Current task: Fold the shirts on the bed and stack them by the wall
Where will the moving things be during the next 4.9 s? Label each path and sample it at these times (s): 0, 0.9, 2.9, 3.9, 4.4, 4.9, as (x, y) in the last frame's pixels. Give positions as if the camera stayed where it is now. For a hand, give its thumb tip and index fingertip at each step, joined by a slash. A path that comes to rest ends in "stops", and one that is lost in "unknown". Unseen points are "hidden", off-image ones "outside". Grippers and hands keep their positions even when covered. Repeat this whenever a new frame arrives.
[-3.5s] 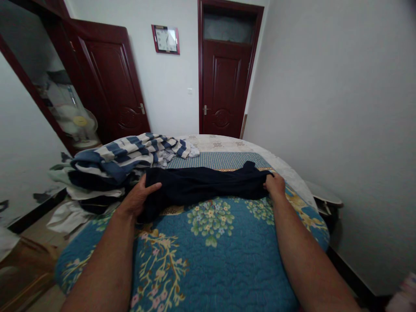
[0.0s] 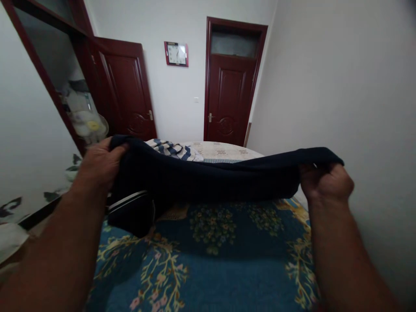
navy polo shirt with white trim: (211, 180) (216, 118) (216, 191) (205, 194) (208, 192) (200, 193)
right hand: (323, 157)/(326, 154) (293, 105)/(295, 98) unknown

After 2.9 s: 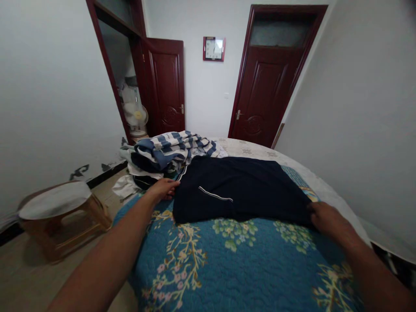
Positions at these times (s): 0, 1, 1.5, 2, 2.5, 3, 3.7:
navy polo shirt with white trim: (239, 188) (227, 189) (231, 187) (221, 187) (230, 188) (229, 187) (228, 191)
left hand: (182, 183)/(177, 184) (177, 183)/(174, 176) unknown

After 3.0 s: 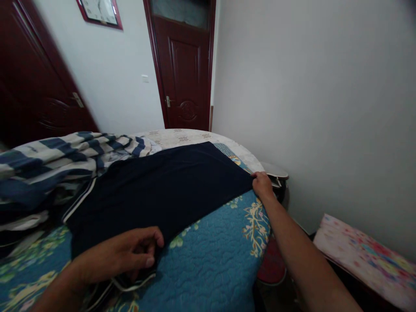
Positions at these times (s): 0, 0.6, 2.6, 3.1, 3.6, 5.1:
navy polo shirt with white trim: (162, 189) (168, 191) (163, 190) (162, 192) (164, 192) (178, 194)
left hand: (157, 261)/(163, 251) (164, 213)/(165, 198) unknown
right hand: (258, 180)/(252, 176) (258, 183)/(255, 180) (225, 164)/(222, 164) (226, 162)/(226, 163) (232, 159)/(231, 159) (230, 170)/(236, 166)

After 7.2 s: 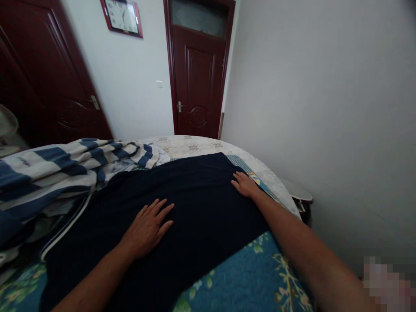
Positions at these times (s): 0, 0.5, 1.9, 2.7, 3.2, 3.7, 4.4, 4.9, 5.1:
navy polo shirt with white trim: (174, 212) (172, 210) (175, 210) (178, 215) (188, 217) (187, 216) (183, 213) (182, 212) (187, 212)
left hand: (171, 221)/(174, 206) (170, 223)/(174, 206) (170, 224)/(174, 206) (171, 223)/(174, 206) (142, 177)/(142, 170) unknown
right hand: (232, 181)/(233, 174) (237, 163)/(239, 166) (235, 164)/(235, 165) (228, 167)/(229, 167) (221, 171)/(225, 169) (221, 171)/(225, 167) (222, 171)/(225, 166) (216, 171)/(222, 167) (221, 169)/(225, 165)

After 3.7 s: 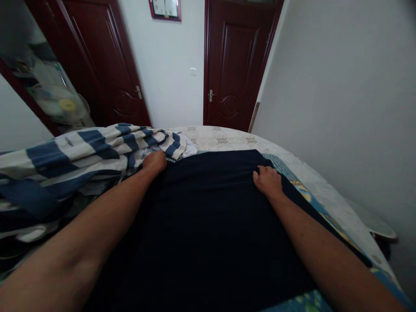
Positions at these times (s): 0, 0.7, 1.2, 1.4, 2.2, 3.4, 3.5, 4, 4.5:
navy polo shirt with white trim: (208, 217) (205, 213) (204, 213) (209, 214) (197, 216) (201, 218) (207, 222) (197, 252) (198, 267)
right hand: (254, 172)/(259, 168) (255, 172)/(259, 167) (247, 172)/(254, 167) (254, 171)/(259, 166) (220, 170)/(223, 163) (288, 208)/(291, 199) (297, 213)/(301, 205) (266, 253)/(262, 230) outside

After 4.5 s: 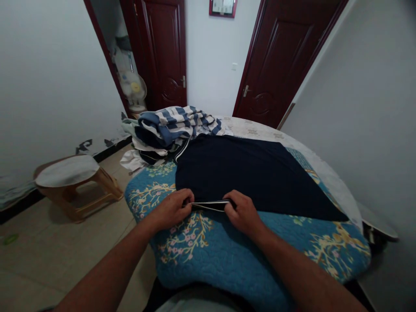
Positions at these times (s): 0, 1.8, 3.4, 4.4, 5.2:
navy polo shirt with white trim: (244, 172) (241, 162) (249, 155) (248, 157) (248, 172)
right hand: (227, 204)/(221, 203) (241, 188)/(237, 189) unknown

